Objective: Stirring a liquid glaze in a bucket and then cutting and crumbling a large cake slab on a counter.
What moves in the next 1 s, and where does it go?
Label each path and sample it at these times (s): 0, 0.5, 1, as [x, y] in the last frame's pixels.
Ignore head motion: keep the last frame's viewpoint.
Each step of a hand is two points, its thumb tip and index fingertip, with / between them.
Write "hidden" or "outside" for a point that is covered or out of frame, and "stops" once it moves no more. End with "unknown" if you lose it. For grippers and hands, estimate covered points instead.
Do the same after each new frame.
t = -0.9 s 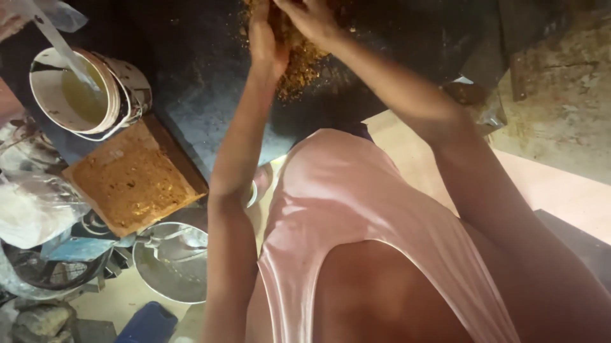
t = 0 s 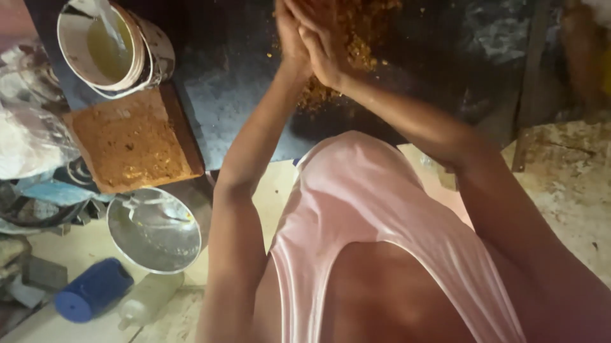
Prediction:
crumbled brown cake: [342, 48] [319, 44] [335, 50]
right hand: [310, 11]/[302, 8] [295, 8]/[286, 5] [309, 21]/[297, 14]

